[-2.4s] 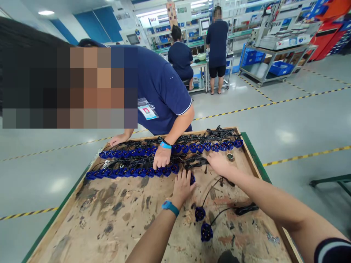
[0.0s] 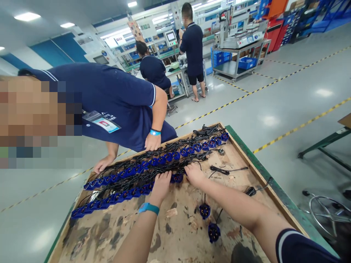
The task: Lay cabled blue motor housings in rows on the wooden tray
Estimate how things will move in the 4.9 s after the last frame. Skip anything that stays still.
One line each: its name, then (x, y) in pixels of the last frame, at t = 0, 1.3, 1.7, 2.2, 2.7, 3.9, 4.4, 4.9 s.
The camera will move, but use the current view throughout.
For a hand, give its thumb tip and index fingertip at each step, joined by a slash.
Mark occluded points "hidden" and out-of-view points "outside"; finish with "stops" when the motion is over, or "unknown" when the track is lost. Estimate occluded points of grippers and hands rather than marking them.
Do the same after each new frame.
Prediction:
pair of cabled blue motor housings: (175, 178) (185, 171) (185, 171) (185, 171) (185, 171) hidden hidden hidden
pair of cabled blue motor housings: (210, 221) (210, 195) (207, 176) (204, 175) (201, 169) hidden hidden hidden
left hand: (166, 180)/(172, 172) (217, 199)/(207, 192) (214, 178)/(203, 173) (195, 179)/(197, 168) (197, 175)/(197, 164) unknown
right hand: (188, 178)/(186, 171) (225, 166)/(222, 165) (219, 150)/(218, 149) (213, 172)/(208, 161) (205, 173)/(204, 162) outside unknown

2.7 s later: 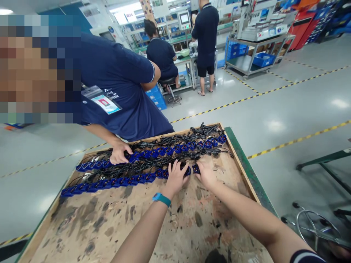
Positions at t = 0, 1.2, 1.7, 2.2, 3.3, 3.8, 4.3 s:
right hand: (195, 175)/(196, 163) outside outside unknown

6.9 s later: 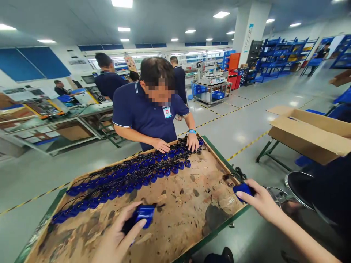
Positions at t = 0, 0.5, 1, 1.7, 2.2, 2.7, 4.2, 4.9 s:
pair of cabled blue motor housings: (141, 216) (150, 217) (147, 222) stops
pair of cabled blue motor housings: (243, 191) (216, 161) (192, 199) (193, 201) (194, 199) (201, 167) (196, 163) (197, 163)
left hand: (142, 220)/(140, 205) (151, 216)/(148, 213) (177, 217)/(170, 206) (199, 204)/(186, 198) (198, 201)/(193, 191) (204, 168)/(200, 164) (195, 166)/(191, 159) (201, 163)/(195, 156)
right hand: (238, 192)/(241, 188) (209, 157)/(213, 160) (187, 202)/(192, 193) (210, 173)/(206, 170) (209, 171)/(207, 170) (201, 149)/(200, 148) (202, 161)/(199, 154) (199, 148)/(198, 150)

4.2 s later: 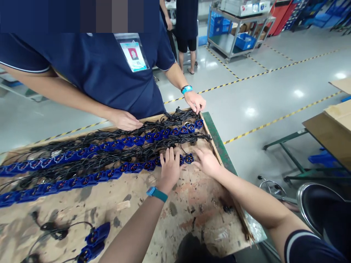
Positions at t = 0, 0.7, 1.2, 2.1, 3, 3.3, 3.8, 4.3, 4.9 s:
pair of cabled blue motor housings: (94, 243) (94, 243) (94, 243) (103, 229) outside (168, 261) outside (210, 168) (203, 153)
left hand: (182, 163)/(178, 152) (193, 161)/(186, 149) (195, 166)/(187, 149) (117, 226)/(105, 219) outside outside/(171, 255) outside/(158, 257) (215, 173)/(210, 165) (210, 152)/(204, 145)
right hand: (194, 161)/(193, 148) (195, 136)/(194, 138) (194, 159)/(192, 146) (126, 238)/(127, 223) (193, 241)/(189, 233) (201, 213)/(199, 207) (179, 209)/(175, 200) (198, 145)/(195, 143) (189, 140)/(181, 136)

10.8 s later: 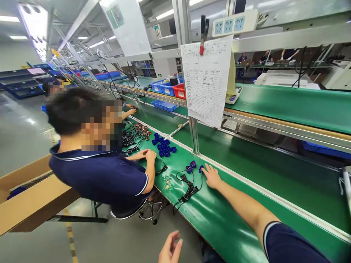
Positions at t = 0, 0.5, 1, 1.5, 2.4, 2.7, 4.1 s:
cabled blue motor housing: (189, 169) (184, 174) (200, 177) (204, 175) (232, 226) (235, 232) (235, 232)
cabled blue motor housing: (193, 164) (193, 164) (193, 164) (193, 164) (261, 209) (258, 228) (246, 231)
cabled blue motor housing: (202, 169) (203, 170) (229, 201) (246, 196) (261, 206) (257, 225) (244, 223)
left hand: (182, 230)/(180, 225) (186, 175)/(184, 168) (199, 178)/(199, 173) (202, 175)/(204, 170) (227, 221)/(234, 224) (232, 226)/(237, 232) (242, 238)/(235, 220)
right hand: (209, 182)/(202, 169) (207, 178)/(198, 173) (233, 215)/(225, 200) (244, 206)/(239, 197) (255, 221)/(254, 205) (253, 252)/(248, 221) (243, 226)/(239, 217)

